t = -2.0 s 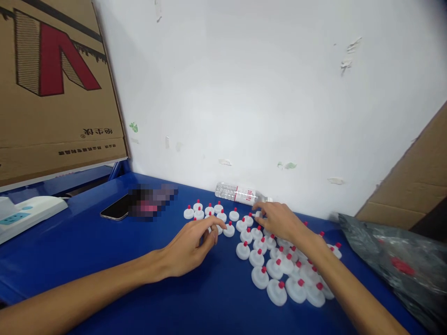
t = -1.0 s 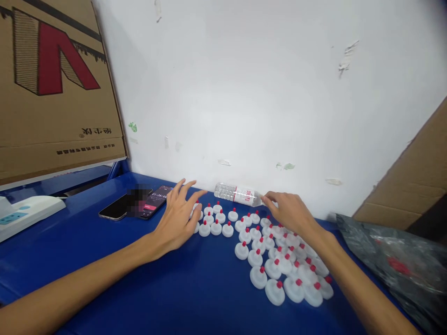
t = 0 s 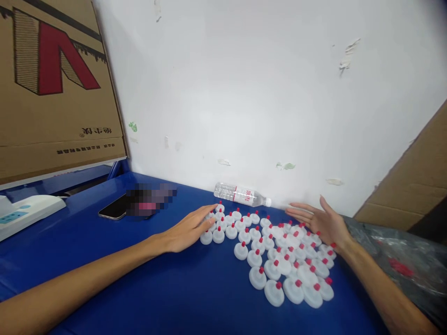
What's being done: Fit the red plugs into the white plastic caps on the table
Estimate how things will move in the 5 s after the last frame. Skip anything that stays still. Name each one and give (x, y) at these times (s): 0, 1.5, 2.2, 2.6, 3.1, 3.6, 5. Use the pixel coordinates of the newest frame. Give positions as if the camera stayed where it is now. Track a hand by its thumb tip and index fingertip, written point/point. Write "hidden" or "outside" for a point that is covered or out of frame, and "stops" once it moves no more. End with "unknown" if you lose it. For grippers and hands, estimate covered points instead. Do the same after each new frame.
white plastic spout cap: hidden (196, 235) (196, 235) (196, 235) (196, 235) hidden (213, 232)
bunch of white caps with red plugs: (219, 223) (213, 223) (213, 223) (213, 223) (213, 223) (224, 223) (229, 223)
left hand: (214, 219)/(219, 204) (130, 198)/(131, 191) (134, 196)/(135, 190) (133, 169)/(132, 177) (201, 221)/(215, 203) (223, 206)/(226, 195) (219, 200)/(229, 197)
right hand: (318, 196)/(292, 206) (314, 195)/(287, 204) (311, 194)/(286, 204) (311, 194)/(286, 205) (311, 194)/(285, 206) (303, 195)/(282, 208) (300, 200)/(286, 206)

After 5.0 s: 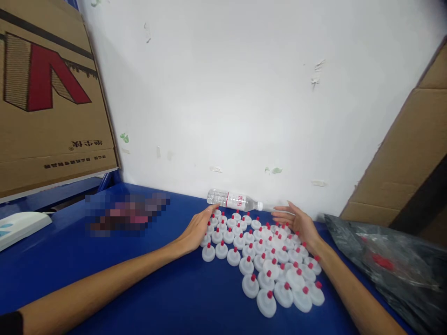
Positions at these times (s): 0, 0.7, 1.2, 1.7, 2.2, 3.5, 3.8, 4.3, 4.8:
right hand: (287, 203)/(276, 209) (288, 203)/(276, 209) (286, 203)/(276, 210) (284, 204)/(275, 210) (284, 204)/(275, 211) (281, 204)/(274, 211) stops

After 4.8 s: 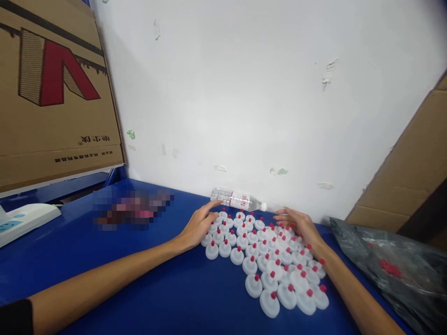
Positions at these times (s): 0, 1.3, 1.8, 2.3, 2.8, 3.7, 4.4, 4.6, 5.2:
left hand: (215, 212)/(224, 202) (124, 201)/(131, 191) (125, 211)/(135, 192) (131, 204)/(135, 192) (130, 206)/(135, 192) (134, 198)/(135, 193) (134, 196)/(136, 194) unknown

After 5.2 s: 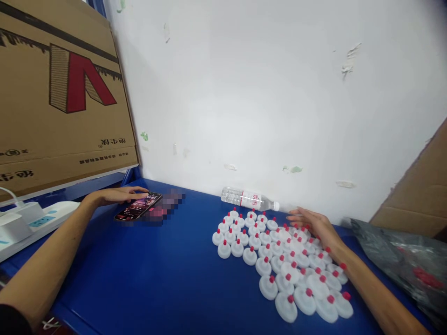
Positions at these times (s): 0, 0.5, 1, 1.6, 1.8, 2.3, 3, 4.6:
left hand: (148, 194)/(149, 192) (149, 194)/(150, 193) (145, 203)/(148, 193) (144, 205)/(149, 193) (147, 200)/(150, 192) unknown

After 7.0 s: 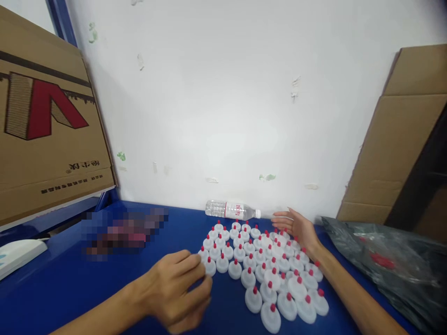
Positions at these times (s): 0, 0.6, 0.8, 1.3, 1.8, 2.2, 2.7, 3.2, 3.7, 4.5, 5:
white plastic spout cap: (210, 268) (210, 268) (210, 268) (203, 263) (206, 278) (212, 274) (198, 294) (192, 295) (195, 289) stops
white plastic spout cap: (203, 255) (203, 255) (203, 255) (203, 255) (203, 255) (203, 255) (203, 255) (198, 257) (201, 245) (215, 260) (210, 275)
small red plug: (209, 260) (203, 258) (201, 257) (195, 256) hidden hidden hidden hidden hidden (181, 268) hidden
small red plug: (202, 248) (202, 248) (202, 248) (202, 248) (202, 248) (202, 248) (202, 248) (199, 248) (196, 241) hidden hidden
left hand: (210, 292)/(210, 286) (213, 269)/(203, 266) (210, 261)/(203, 261) (201, 257)/(196, 265) (205, 266)/(192, 284) (191, 234)/(176, 252) (186, 262)/(179, 266) (195, 251)/(199, 243) (198, 245)/(198, 247) (189, 231)/(182, 249) (192, 254)/(189, 260)
right hand: (287, 209)/(275, 215) (246, 238)/(248, 251) (181, 323)/outside (198, 278)/(199, 244) (206, 282)/(203, 270) (214, 280)/(207, 277) (199, 299)/(195, 288) (198, 294)/(192, 271) (208, 275)/(206, 244) (218, 262)/(207, 255) (215, 271)/(207, 272)

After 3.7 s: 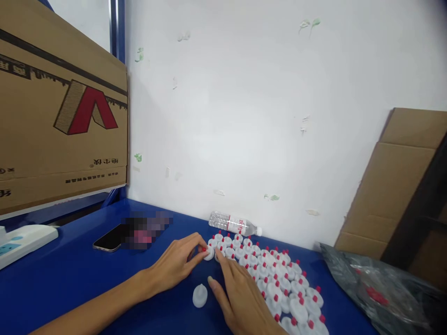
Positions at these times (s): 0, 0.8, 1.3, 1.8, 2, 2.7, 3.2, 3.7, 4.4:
white plastic spout cap: (209, 253) (223, 269) (217, 283) (216, 288) stops
white plastic spout cap: (212, 244) (212, 244) (212, 244) (212, 244) (212, 244) (204, 259) (216, 272) (216, 271) (230, 269)
small red plug: hidden (211, 245) (211, 245) (211, 245) (211, 245) (202, 254) (207, 263) hidden hidden
left hand: (207, 252)/(206, 254) (201, 238)/(192, 254) (198, 261)/(195, 267) (202, 254)/(196, 266) (204, 254)/(205, 261) (205, 255)/(205, 257) (212, 268)/(206, 269) (212, 257)/(198, 277) (203, 272)/(203, 274)
right hand: (214, 283)/(215, 253) (225, 271)/(216, 263) (221, 280)/(214, 280) (221, 280)/(218, 283) (222, 277)/(217, 278) (220, 274)/(215, 263) (215, 280)/(212, 265) (219, 276)/(211, 260) (231, 265)/(225, 265)

